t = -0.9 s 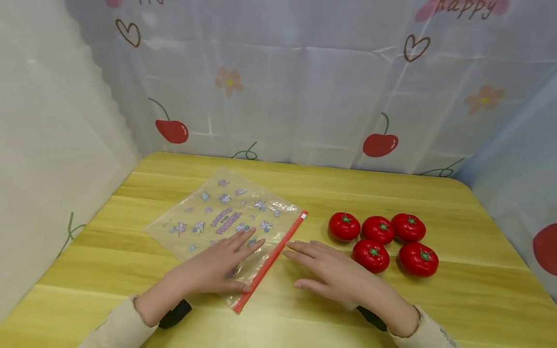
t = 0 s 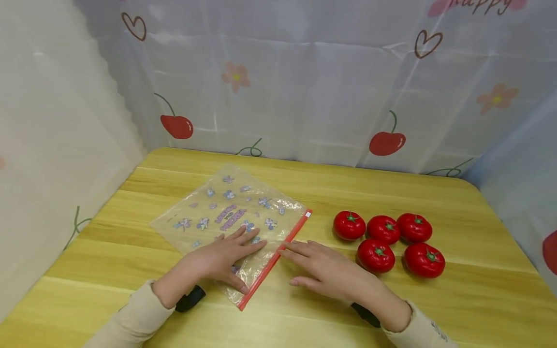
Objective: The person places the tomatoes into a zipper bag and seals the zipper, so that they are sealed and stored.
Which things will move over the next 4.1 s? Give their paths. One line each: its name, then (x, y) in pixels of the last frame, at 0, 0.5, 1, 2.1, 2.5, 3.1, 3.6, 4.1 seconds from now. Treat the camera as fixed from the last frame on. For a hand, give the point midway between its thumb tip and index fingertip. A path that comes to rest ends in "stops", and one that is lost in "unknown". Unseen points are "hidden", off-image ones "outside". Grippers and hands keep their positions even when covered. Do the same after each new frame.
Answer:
clear printed zipper bag with red zip: (232, 225) (233, 224) (235, 222) (242, 217) (242, 218) (241, 212) (239, 209) (238, 208)

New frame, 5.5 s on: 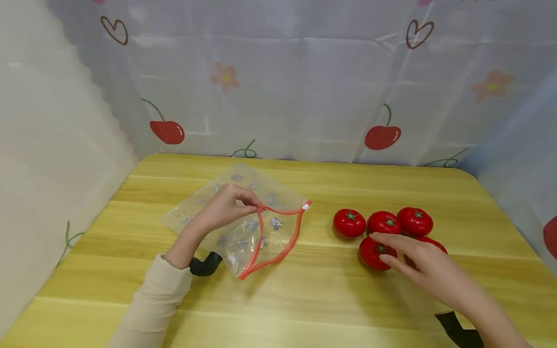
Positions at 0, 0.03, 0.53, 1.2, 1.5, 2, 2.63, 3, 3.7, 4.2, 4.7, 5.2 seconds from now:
red tomato: (377, 253) (377, 253) (377, 253) (370, 255) (369, 256) (369, 256) (361, 255) (344, 253) (295, 252) (285, 247) stops
right hand: (376, 252) (378, 251) (381, 248) (374, 255) (371, 257) (370, 256) (362, 255) (345, 253) (297, 252) (287, 247) stops

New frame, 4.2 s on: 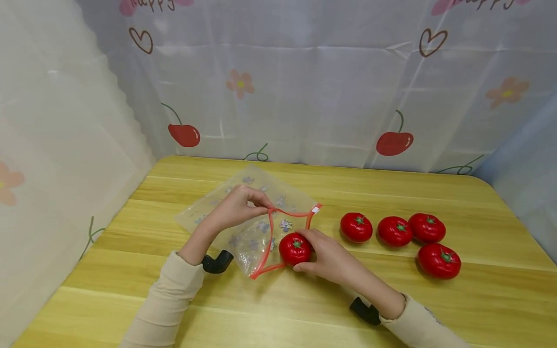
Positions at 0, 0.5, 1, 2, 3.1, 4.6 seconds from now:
red tomato: (295, 248) (292, 249) (291, 248) (284, 247) (271, 240) (270, 240)
right hand: (297, 248) (301, 247) (300, 247) (296, 247) (284, 248) (353, 217)

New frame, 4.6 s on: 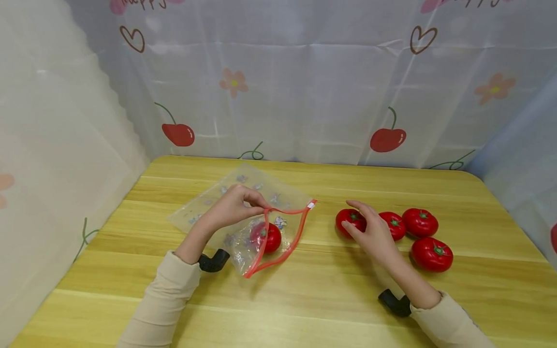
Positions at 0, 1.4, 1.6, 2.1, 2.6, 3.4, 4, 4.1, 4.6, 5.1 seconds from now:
red tomato: (351, 223) (344, 223) (343, 224) (342, 226) (333, 231) (307, 244) (294, 248) stops
right hand: (347, 213) (345, 221) (344, 222) (344, 223) (333, 230) (307, 244) (294, 247) (292, 247) (289, 245) (301, 248)

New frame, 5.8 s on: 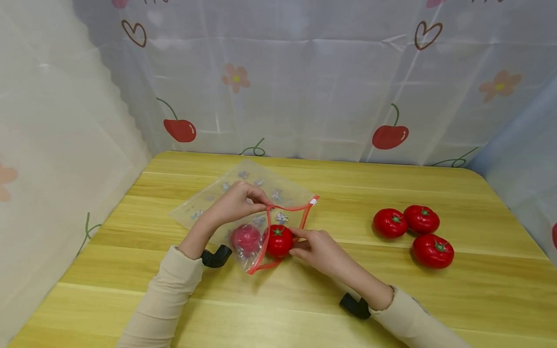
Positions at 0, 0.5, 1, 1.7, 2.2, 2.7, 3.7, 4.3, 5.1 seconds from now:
red tomato: (278, 241) (272, 236) (270, 226) stops
red tomato: (390, 223) (390, 223) (390, 223) (390, 223) (390, 223) (390, 224) (383, 226) (380, 223) (373, 224)
right hand: (290, 241) (285, 236) (287, 238) (322, 226) (374, 213) (391, 215) (384, 221) (381, 220) (372, 221)

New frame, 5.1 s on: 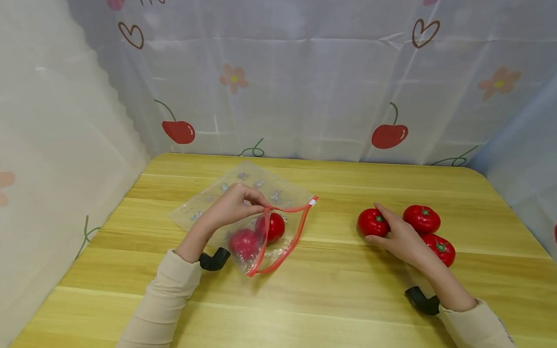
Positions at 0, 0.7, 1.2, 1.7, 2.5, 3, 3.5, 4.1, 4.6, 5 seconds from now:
red tomato: (373, 224) (371, 226) (361, 227) (335, 233) (303, 246) (293, 248) (289, 247) (291, 248) (287, 244) (279, 240)
right hand: (373, 221) (370, 222) (360, 224) (335, 231) (302, 244) (292, 246) (288, 244) (297, 246) (293, 244) (292, 239)

